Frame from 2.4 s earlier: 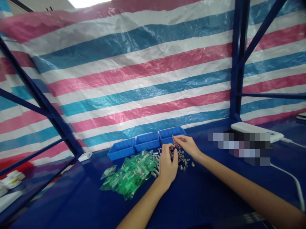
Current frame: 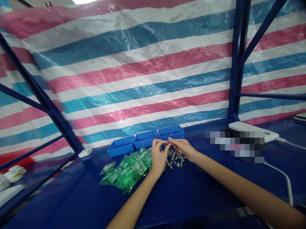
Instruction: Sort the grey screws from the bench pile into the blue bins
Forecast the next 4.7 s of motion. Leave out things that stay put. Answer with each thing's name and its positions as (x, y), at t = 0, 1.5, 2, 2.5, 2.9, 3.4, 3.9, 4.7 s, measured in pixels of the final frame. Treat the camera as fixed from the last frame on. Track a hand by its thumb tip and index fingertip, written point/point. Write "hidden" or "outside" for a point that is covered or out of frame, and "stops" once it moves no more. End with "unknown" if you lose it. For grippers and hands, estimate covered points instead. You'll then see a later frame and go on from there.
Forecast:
small grey screw: hidden hidden (167, 141) (167, 141) (167, 140) (166, 141) (168, 141) (175, 135)
left hand: (170, 144)/(169, 143) (182, 164)/(180, 162) (166, 143)/(167, 143) (167, 144)/(167, 141) (166, 142)/(167, 140) (165, 142)/(167, 141) (166, 142)/(166, 141) (186, 162)/(185, 158)
right hand: (169, 138)/(170, 144) (173, 136)/(172, 127) (168, 142)/(167, 142) (169, 141)/(166, 139) (168, 141)/(165, 138) (166, 144)/(163, 145) (167, 141)/(164, 144) (175, 135)/(175, 136)

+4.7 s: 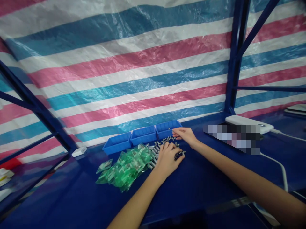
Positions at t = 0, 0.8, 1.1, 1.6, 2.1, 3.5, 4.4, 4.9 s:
small grey screw: hidden hidden hidden hidden (165, 137) (170, 131) (171, 131) hidden
left hand: (184, 156)/(184, 152) (185, 157)/(185, 151) (192, 162)/(196, 156) (178, 151)/(181, 151) (165, 139)/(163, 134) (177, 149)/(173, 142) (184, 160)/(184, 159) (185, 162)/(183, 162)
right hand: (173, 130)/(173, 131) (172, 130)/(170, 125) (178, 127)/(175, 125) (177, 129)/(174, 127) (166, 136)/(164, 138) (171, 132)/(170, 133) (172, 132)/(170, 132) (171, 131)/(170, 125)

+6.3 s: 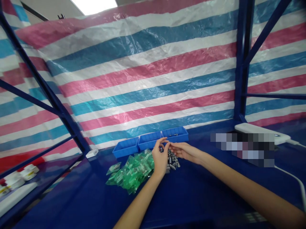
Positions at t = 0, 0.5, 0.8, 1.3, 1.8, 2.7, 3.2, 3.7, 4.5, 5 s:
small grey screw: (169, 142) (171, 142) (174, 141) (179, 136) hidden hidden hidden hidden hidden hidden
small grey screw: hidden hidden hidden hidden hidden (170, 142) (171, 143) (177, 138) (179, 137) hidden
left hand: (169, 143)/(166, 138) (170, 142)/(171, 142) (178, 149)/(175, 145) (181, 160)/(181, 160) (184, 163)/(185, 162) (169, 143)/(171, 141) (172, 145)/(171, 144) (182, 165)/(176, 163) (182, 160)/(178, 160) (173, 145)/(173, 146)
right hand: (171, 144)/(169, 146) (172, 142)/(170, 144) (175, 140)/(174, 143) (179, 136)/(178, 137) (179, 136)/(177, 132) (171, 143)/(169, 143) (172, 143)/(171, 142) (176, 139)/(177, 141) (178, 139)/(178, 138) (177, 138)/(175, 133)

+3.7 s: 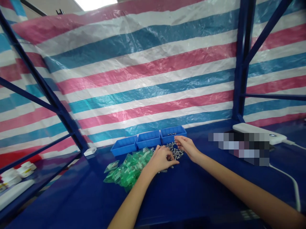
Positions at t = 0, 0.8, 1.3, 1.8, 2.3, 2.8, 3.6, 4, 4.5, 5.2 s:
small grey screw: hidden hidden hidden (192, 159) (182, 158) (172, 146) (170, 144) (175, 139) (176, 138) hidden
left hand: (180, 163)/(173, 162) (180, 159)/(176, 159) (171, 143)/(171, 145) (165, 140)/(166, 141) (182, 165)/(180, 162) (173, 148)/(173, 146) (173, 146)/(169, 145) (179, 157)/(173, 146) (175, 161)/(174, 159) (168, 144)/(169, 142)
right hand: (175, 138)/(175, 140) (177, 138)/(176, 137) (176, 137)/(174, 132) (179, 141)/(181, 141) (183, 159)/(183, 157) (172, 146)/(171, 149) (172, 144)/(169, 143) (175, 140)/(174, 141) (176, 138)/(175, 139) (170, 143)/(167, 143)

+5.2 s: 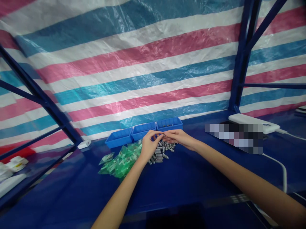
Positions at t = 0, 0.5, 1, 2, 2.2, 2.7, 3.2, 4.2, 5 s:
small grey screw: (164, 134) (164, 136) (171, 132) hidden hidden hidden hidden hidden hidden
small grey screw: hidden hidden hidden (163, 135) (165, 136) (163, 135) (165, 135) (168, 132) (173, 127)
left hand: (163, 135)/(164, 134) (165, 137)/(164, 137) (177, 152)/(175, 154) (162, 136)/(162, 132) (164, 136)/(163, 132) (163, 134)/(162, 131) (164, 135)/(162, 132) (172, 150)/(172, 149) (176, 150)/(175, 150)
right hand: (165, 134)/(161, 135) (164, 136)/(164, 136) (170, 132)/(170, 133) (164, 135)/(163, 138) (165, 133)/(164, 138) (163, 138)/(161, 139) (164, 135)/(165, 138) (169, 132)/(168, 133) (173, 127)/(172, 127)

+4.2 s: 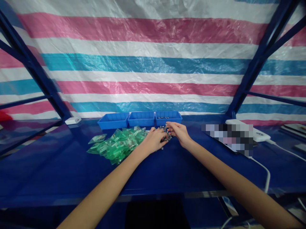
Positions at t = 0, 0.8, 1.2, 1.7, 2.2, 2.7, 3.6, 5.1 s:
small grey screw: (167, 123) (173, 119) (169, 123) hidden hidden hidden hidden hidden
small grey screw: hidden hidden hidden (172, 136) (166, 123) (163, 123) (172, 118) hidden
left hand: (168, 142)/(168, 140) (172, 142)/(171, 142) (171, 144)/(168, 142) (173, 138)/(173, 138) (165, 125)/(166, 123) (162, 122)/(162, 122) (172, 141)/(169, 136) (160, 123)/(160, 120)
right hand: (168, 123)/(166, 124) (174, 119)/(172, 119) (168, 124)/(168, 124) (171, 119)/(170, 113) (165, 122)/(161, 126) (163, 126)/(160, 126) (173, 117)/(172, 119) (164, 123)/(161, 124)

